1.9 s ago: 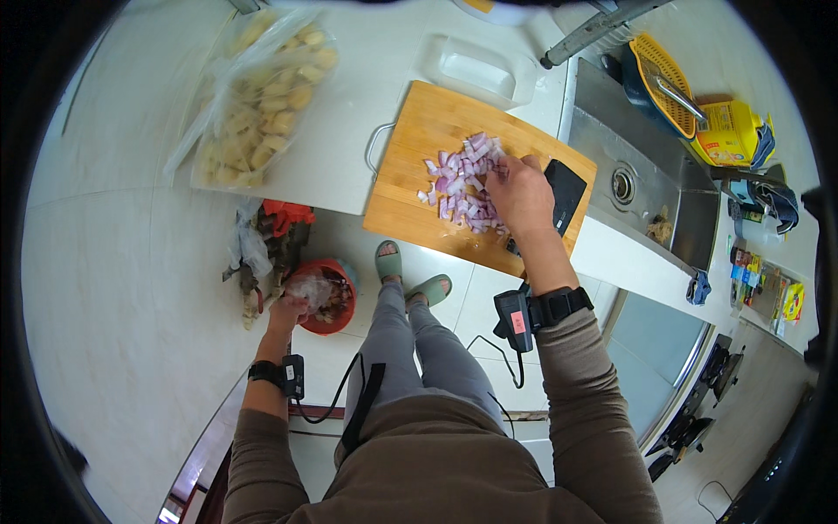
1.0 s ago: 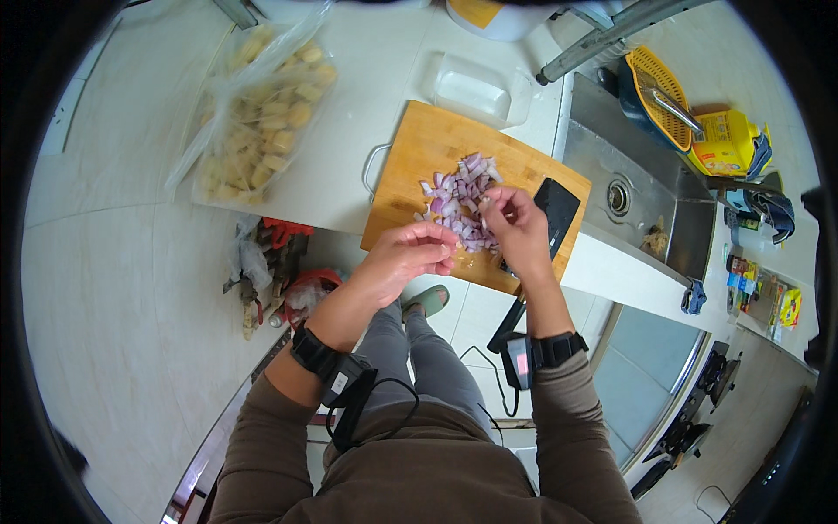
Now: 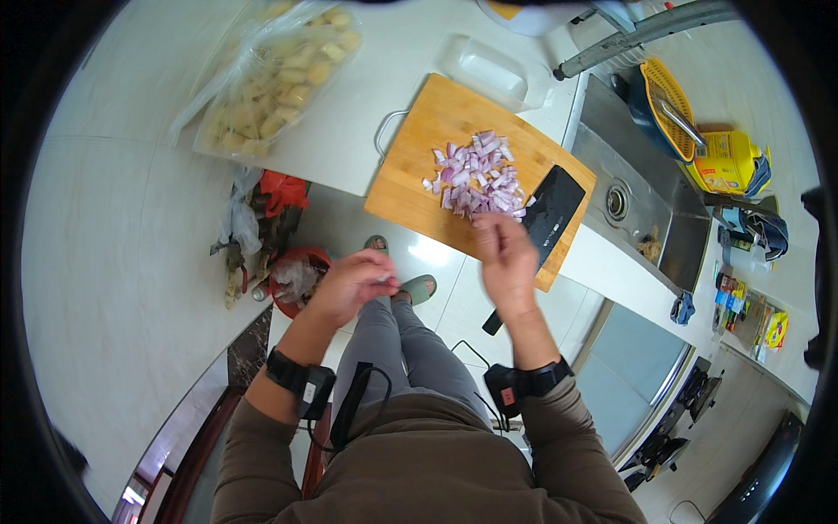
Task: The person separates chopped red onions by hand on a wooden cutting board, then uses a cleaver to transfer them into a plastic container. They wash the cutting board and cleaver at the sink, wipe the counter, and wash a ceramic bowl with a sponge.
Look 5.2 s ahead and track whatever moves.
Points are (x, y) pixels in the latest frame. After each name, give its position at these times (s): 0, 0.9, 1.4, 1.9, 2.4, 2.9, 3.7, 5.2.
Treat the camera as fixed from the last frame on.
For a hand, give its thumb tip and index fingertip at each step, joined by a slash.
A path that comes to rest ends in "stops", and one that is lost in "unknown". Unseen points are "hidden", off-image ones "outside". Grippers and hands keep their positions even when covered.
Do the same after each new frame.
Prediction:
black cleaver: (550, 216) (550, 216) (540, 225) (507, 211) (511, 212) (515, 141) (493, 134) (477, 201)
chopped red onion: (479, 178) (479, 178) (479, 178) (501, 175) (509, 172) (536, 106) (519, 64) (510, 68)
left hand: (379, 269)/(385, 265) (288, 279)/(288, 280) (443, 180)/(429, 146) (514, 218)/(503, 174) (527, 230)/(532, 210) (540, 155)/(544, 130) (516, 97)/(516, 86) (495, 187)/(493, 153)
right hand: (484, 227)/(483, 221) (517, 266)/(541, 258) (516, 288)/(526, 280) (479, 274)/(490, 269) (484, 278)/(487, 274) (505, 213)/(505, 217) (505, 156)/(502, 171) (459, 261)/(467, 253)

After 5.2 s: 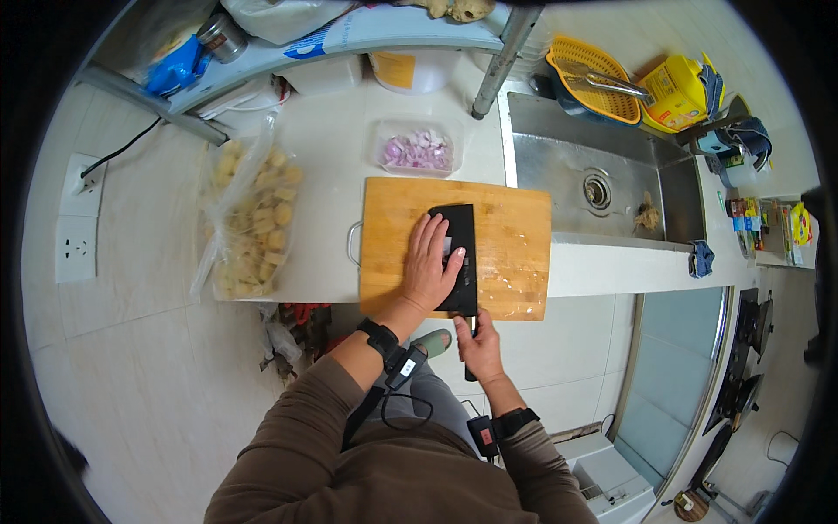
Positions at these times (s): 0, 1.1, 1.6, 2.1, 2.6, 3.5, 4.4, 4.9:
black cleaver: (458, 259) (510, 222) (505, 248) stops
chopped red onion: (415, 151) (415, 151) (415, 151) (435, 138) (436, 135) (421, 136) (445, 138) (419, 121)
clear plastic container: (415, 148) (415, 148) (415, 148) (439, 135) (437, 127) (437, 127) (437, 127) (420, 117)
left hand: (458, 251)/(445, 223) (428, 120)/(428, 124) (393, 163)/(397, 171) (413, 179)/(401, 171) (406, 129)/(405, 130) (453, 156)/(456, 154) (427, 118)/(430, 124) (384, 132)/(380, 143)
right hand: (456, 321)/(463, 311) (502, 284)/(505, 286) (497, 303)/(499, 309) (491, 301)/(495, 307) stops

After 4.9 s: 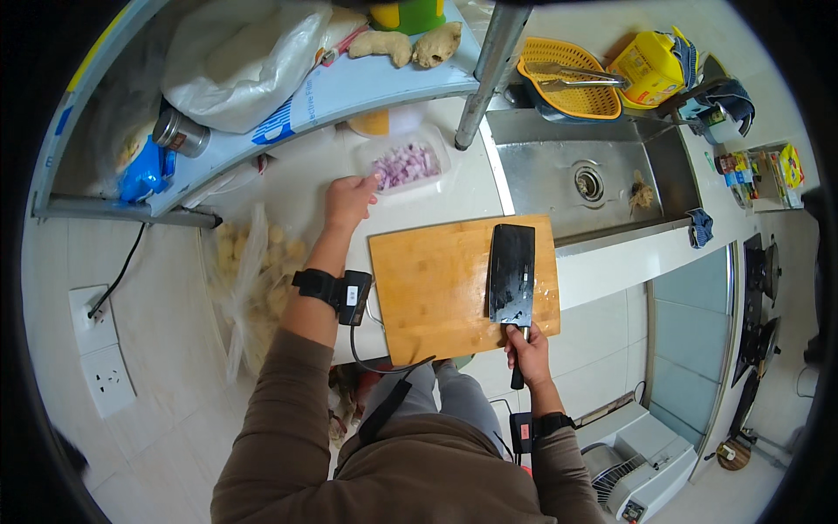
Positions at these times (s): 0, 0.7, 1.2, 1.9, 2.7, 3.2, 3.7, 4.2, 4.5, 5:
wooden cutting board: (465, 290) (468, 286) (558, 350) (659, 206) (644, 181) (636, 183) stops
black cleaver: (512, 274) (594, 318) (669, 354) (729, 256) (668, 127) (664, 139) (659, 184) (675, 176) (668, 176) (673, 184)
left hand: (372, 183)/(370, 193) (369, 297)/(363, 293) (480, 391)/(493, 367) (655, 229)/(652, 215) (666, 225)/(661, 221) (657, 231)/(657, 243) (655, 231)/(655, 244) (665, 230)/(666, 243) (680, 193)/(672, 182) (658, 179)/(644, 163)
right hand: (509, 328)/(510, 330) (586, 373)/(590, 375) (655, 393)/(648, 397) (723, 297)/(727, 300) (695, 145)/(693, 132) (690, 156)/(689, 146) (685, 200)/(685, 192) (691, 195)/(690, 205) (682, 187)/(683, 201) (685, 189)/(689, 205)

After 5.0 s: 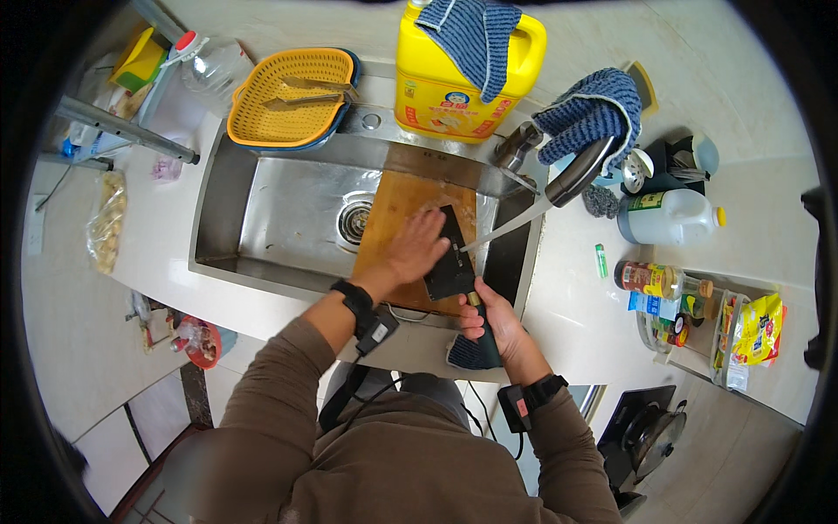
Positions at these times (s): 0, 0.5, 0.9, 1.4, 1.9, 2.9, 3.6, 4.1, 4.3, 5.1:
black cleaver: (449, 259) (443, 248) (457, 269) (518, 311) (516, 314) (338, 197) (275, 115) (293, 85) (287, 84) (298, 80)
left hand: (445, 245)/(441, 217) (442, 246)/(437, 223) (446, 250)/(445, 233) (463, 235)/(467, 238) (487, 235)/(491, 234) (313, 200)/(362, 204) (306, 132)/(312, 137) (305, 172)/(323, 171) (307, 158)/(328, 156) (449, 213)/(470, 223)
right hand: (480, 275)/(465, 299) (458, 286)/(470, 284) (475, 310)/(487, 296) (541, 363)/(555, 350) (542, 370)/(553, 359) (391, 270)/(403, 245) (339, 152)/(333, 126) (356, 95)/(348, 79) (359, 90)/(348, 73) (470, 277)/(466, 266)

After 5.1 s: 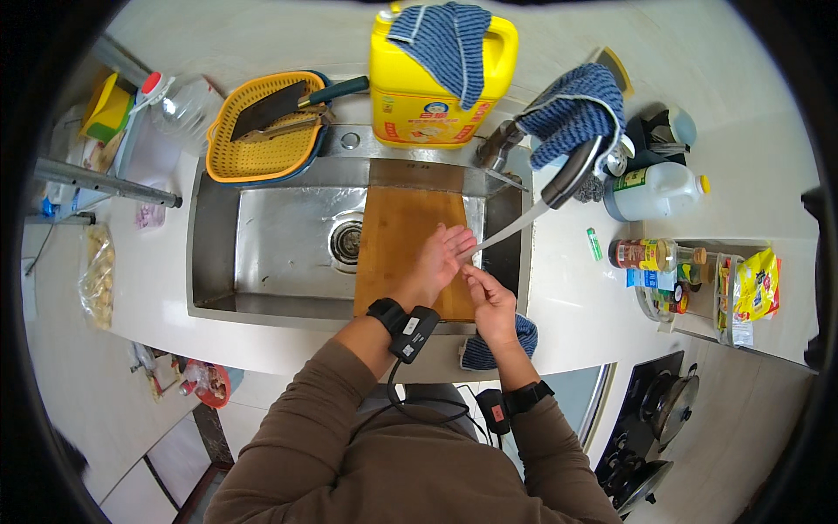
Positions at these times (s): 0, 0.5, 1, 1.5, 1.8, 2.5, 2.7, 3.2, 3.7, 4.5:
wooden cutting board: (414, 252) (414, 252) (414, 252) (414, 252) (414, 252) (405, 238) (386, 260) (377, 306) (390, 316) (353, 316)
blue striped cloth: (492, 346) (492, 346) (492, 346) (492, 346) (498, 330) (477, 292) (464, 280) (465, 205) (319, 277) (450, 264)
left hand: (440, 221)/(462, 227) (433, 235)/(456, 232) (364, 242)/(367, 235) (359, 274)/(343, 284) (369, 281)/(355, 296) (413, 290)/(392, 265) (387, 319)/(367, 277) (355, 416)/(334, 351) (367, 426)/(343, 360) (354, 441)/(314, 384)
right hand: (470, 281)/(465, 271) (446, 260)/(439, 239) (500, 207)/(498, 198) (504, 277)/(510, 253) (497, 348)/(501, 329) (474, 285)/(482, 268) (461, 305)/(465, 270) (465, 239)/(459, 216) (359, 318)/(336, 296) (447, 258)/(440, 271)

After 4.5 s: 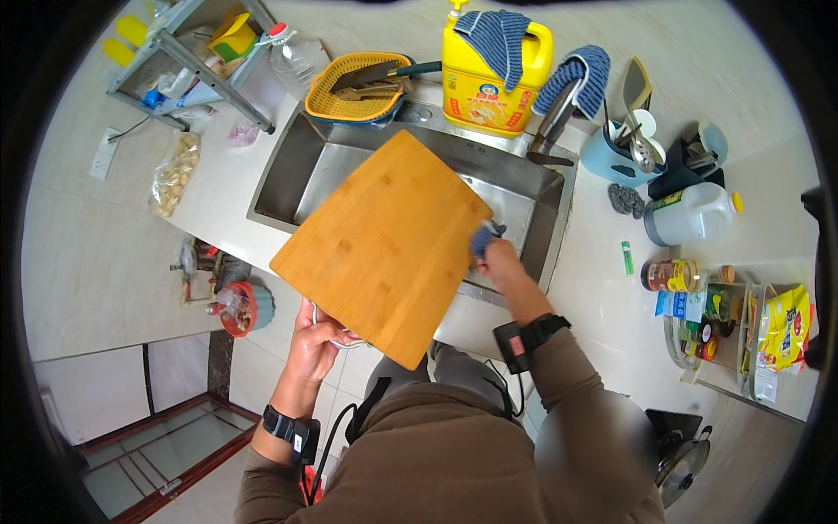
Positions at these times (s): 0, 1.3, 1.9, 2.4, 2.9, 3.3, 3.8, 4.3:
wooden cutting board: (385, 246) (300, 272) (256, 261) (194, 293) (175, 311) (158, 290) (157, 284) (176, 259)
blue striped cloth: (486, 240) (564, 224) (524, 307) (326, 259) (238, 226) (246, 160) (220, 162) (224, 221)
left hand: (337, 336)/(326, 275) (245, 335)/(238, 299) (204, 324)/(201, 289) (163, 358)/(158, 330) (156, 374)/(150, 351) (136, 344)/(134, 328) (131, 336)/(131, 318) (138, 311)/(141, 288)
right hand: (484, 231)/(475, 242) (562, 229)/(571, 210) (510, 321)/(544, 307) (322, 265)/(348, 240) (242, 249)/(250, 220) (273, 154)/(283, 144) (233, 180)/(237, 160) (245, 254)/(240, 238)

